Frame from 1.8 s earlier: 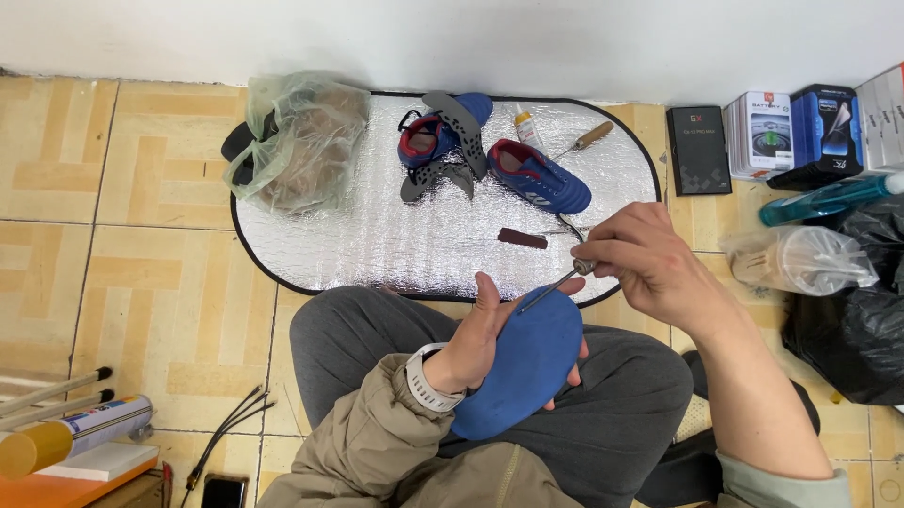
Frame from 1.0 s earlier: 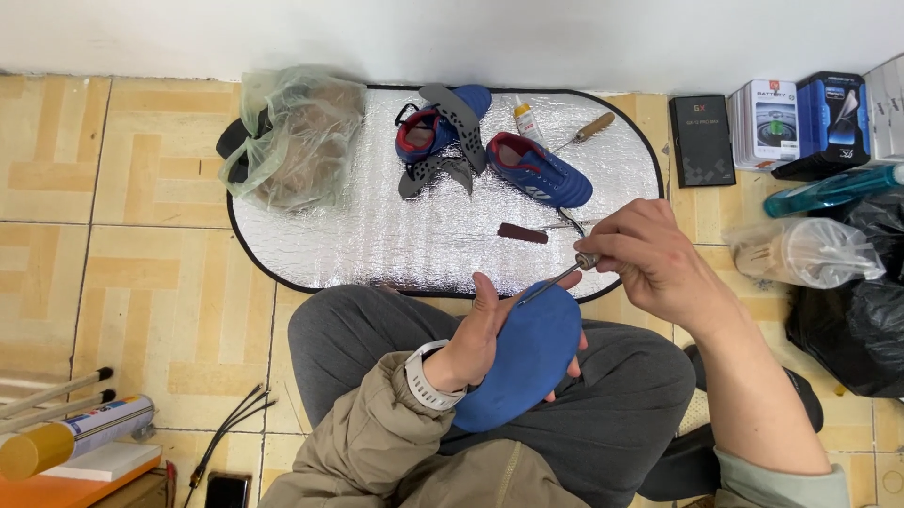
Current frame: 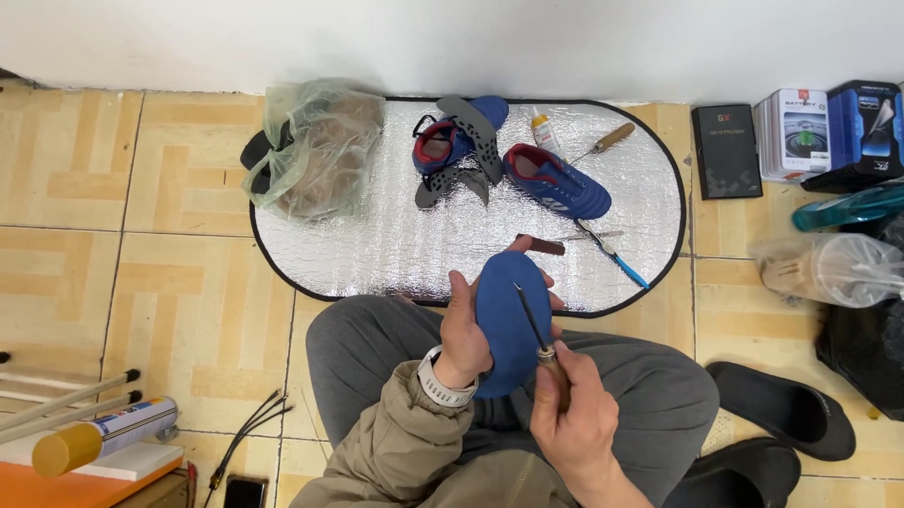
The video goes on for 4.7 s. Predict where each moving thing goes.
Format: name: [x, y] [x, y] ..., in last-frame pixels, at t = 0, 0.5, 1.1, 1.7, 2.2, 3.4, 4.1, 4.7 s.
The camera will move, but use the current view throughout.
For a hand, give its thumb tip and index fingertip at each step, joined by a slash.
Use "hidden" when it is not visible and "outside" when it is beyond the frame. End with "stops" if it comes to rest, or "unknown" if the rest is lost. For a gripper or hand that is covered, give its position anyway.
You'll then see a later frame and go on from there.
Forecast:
blue shoe insole: [508, 322] [530, 313] [531, 316] [528, 318] [529, 319] [529, 320] [536, 326] [536, 283]
thin metal file with wooden handle: [545, 353] [524, 344] [524, 345] [517, 350] [518, 356] [518, 359] [532, 335] [522, 312]
left hand: [449, 270]/[523, 236] [484, 273]/[536, 229] [488, 278]/[531, 230] [483, 280]/[532, 233] [483, 280]/[529, 234] [487, 281]/[530, 236] [502, 286]/[545, 243] [487, 244]/[547, 196]
right hand: [546, 371]/[562, 349] [523, 356]/[535, 338] [525, 359]/[536, 337] [520, 364]/[529, 340] [520, 368]/[529, 346] [521, 370]/[528, 353] [525, 361]/[535, 344] [524, 324]/[537, 304]

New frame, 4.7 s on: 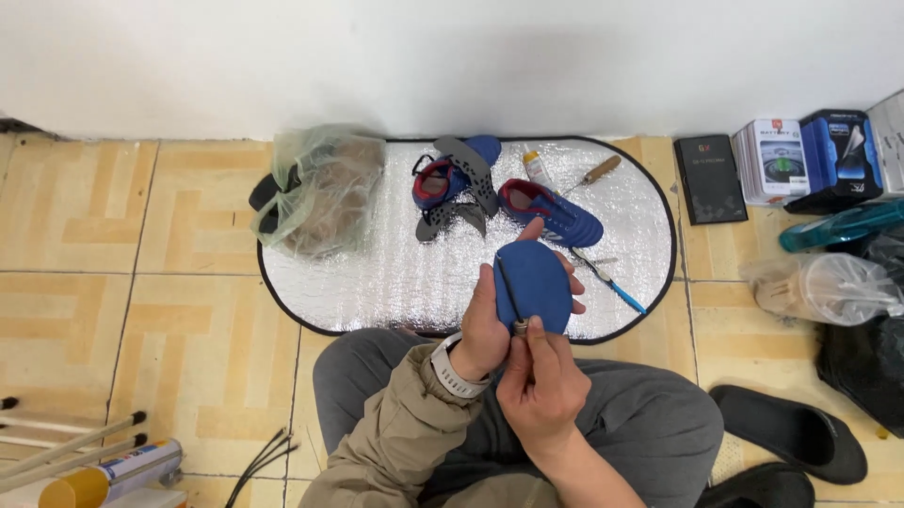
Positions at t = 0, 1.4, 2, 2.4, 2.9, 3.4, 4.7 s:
blue shoe insole: [531, 298] [471, 274] [476, 274] [474, 275] [481, 272] [484, 272] [477, 287]
thin metal file with wooden handle: [520, 326] [462, 308] [460, 304] [458, 310] [470, 293] [477, 305] [494, 298]
left hand: [484, 264]/[537, 218] [417, 234]/[473, 188] [422, 232]/[479, 191] [417, 228]/[476, 188] [435, 235]/[486, 198] [436, 239]/[488, 200] [435, 242]/[486, 211]
right hand: [523, 338]/[533, 318] [467, 322]/[473, 300] [464, 315]/[470, 295] [462, 323]/[469, 303] [467, 317]/[474, 300] [481, 318]/[486, 299] [496, 310]/[501, 294]

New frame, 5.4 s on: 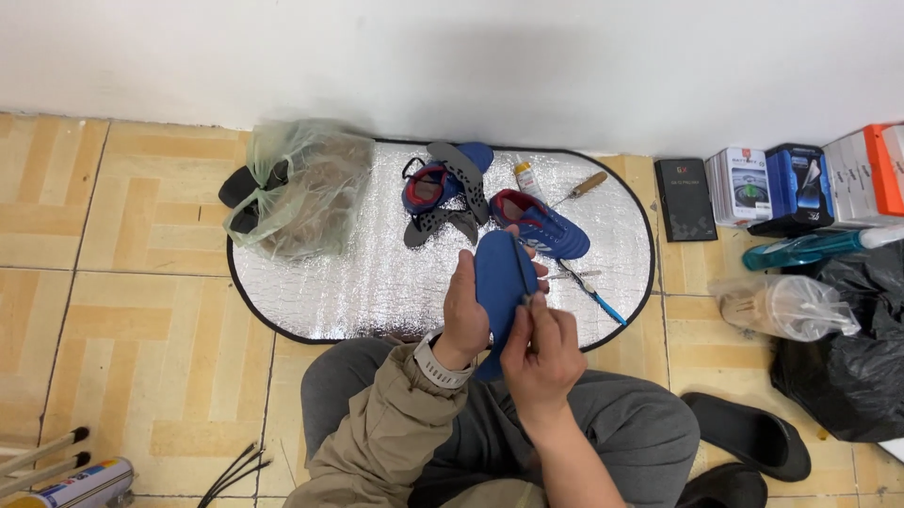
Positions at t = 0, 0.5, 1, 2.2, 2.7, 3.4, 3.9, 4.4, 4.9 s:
blue shoe insole: [501, 295] [500, 300] [505, 299] [493, 320] [500, 316] [507, 301] [509, 301] [521, 310] [527, 308]
thin metal file with wooden handle: [527, 299] [529, 316] [535, 296] [557, 315] [580, 320] [572, 331] [566, 339] [563, 345] [551, 328]
left hand: [463, 251]/[514, 226] [457, 249]/[507, 223] [466, 256]/[519, 235] [466, 245]/[525, 249] [512, 290]/[514, 272] [503, 270]/[510, 277] [496, 265]/[487, 300] [509, 279]/[516, 285] [515, 281]/[517, 288]
right hand: [526, 309]/[535, 295] [530, 327]/[539, 313] [536, 307]/[545, 293] [556, 320]/[559, 305] [580, 325]/[581, 311] [577, 339]/[582, 325] [572, 347]/[576, 331] [567, 355]/[572, 345] [555, 339]/[561, 323]

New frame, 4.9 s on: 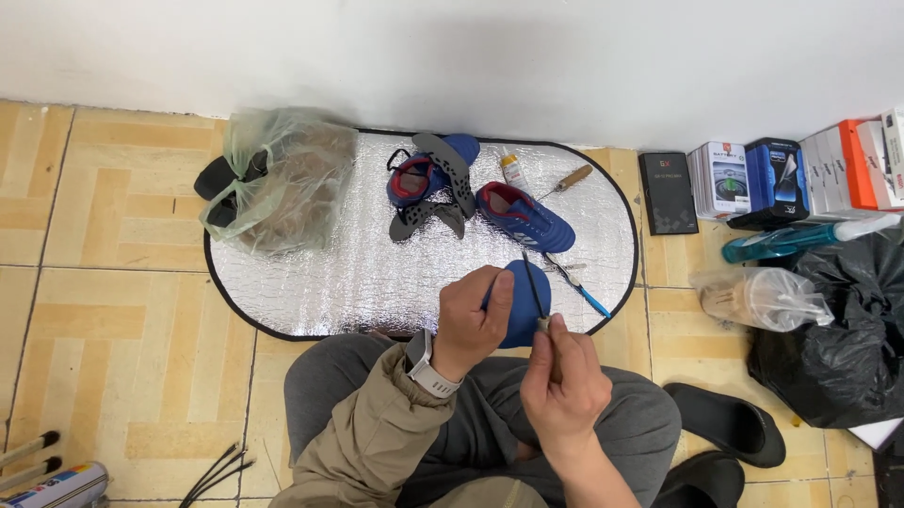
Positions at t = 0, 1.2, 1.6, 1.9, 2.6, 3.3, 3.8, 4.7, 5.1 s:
blue shoe insole: [520, 303] [499, 286] [501, 293] [501, 291] [501, 288] [506, 288] [498, 288] [508, 285] [501, 289]
thin metal file with wooden handle: [544, 323] [526, 344] [528, 328] [519, 324] [515, 318] [515, 306] [506, 323] [519, 298] [515, 311]
left hand: [508, 276]/[510, 283] [478, 264]/[487, 276] [477, 268]/[491, 269] [483, 270]/[491, 257] [480, 266]/[486, 253] [487, 273]/[492, 257] [478, 267]/[484, 252] [491, 272]/[491, 256] [482, 268]/[481, 253]
right hand: [547, 335]/[554, 319] [525, 364]/[539, 342] [526, 344]/[543, 325] [516, 336]/[529, 323] [511, 332]/[522, 316] [514, 320]/[523, 311] [507, 329]/[514, 317] [509, 332]/[520, 320] [513, 323]/[524, 311]

